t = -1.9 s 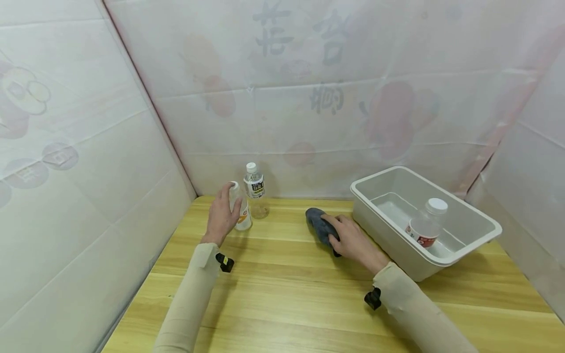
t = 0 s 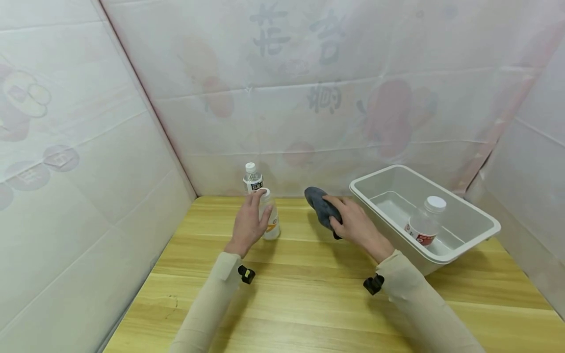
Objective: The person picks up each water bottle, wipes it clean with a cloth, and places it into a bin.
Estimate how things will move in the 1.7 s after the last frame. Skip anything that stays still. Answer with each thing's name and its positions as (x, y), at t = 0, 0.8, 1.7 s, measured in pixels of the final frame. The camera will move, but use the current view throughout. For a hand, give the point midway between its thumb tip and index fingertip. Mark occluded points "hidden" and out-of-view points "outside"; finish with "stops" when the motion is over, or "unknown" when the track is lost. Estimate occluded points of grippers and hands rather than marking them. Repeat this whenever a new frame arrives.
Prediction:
small plastic bottle with white and orange label: (270, 217) (285, 217) (293, 218)
dark gray cloth: (322, 209) (317, 203) (310, 205)
left hand: (276, 199) (292, 199) (300, 198)
right hand: (336, 208) (330, 202) (324, 204)

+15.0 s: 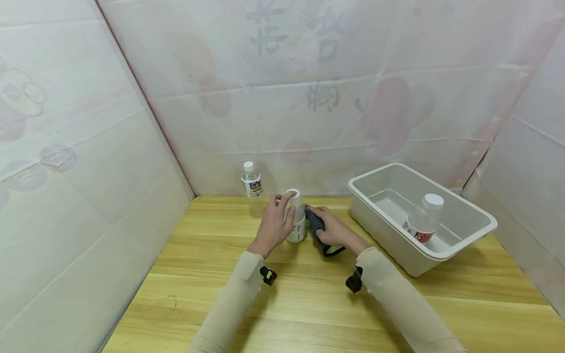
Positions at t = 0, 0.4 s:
dark gray cloth: (317, 228) (323, 215)
right hand: (321, 218) (330, 207)

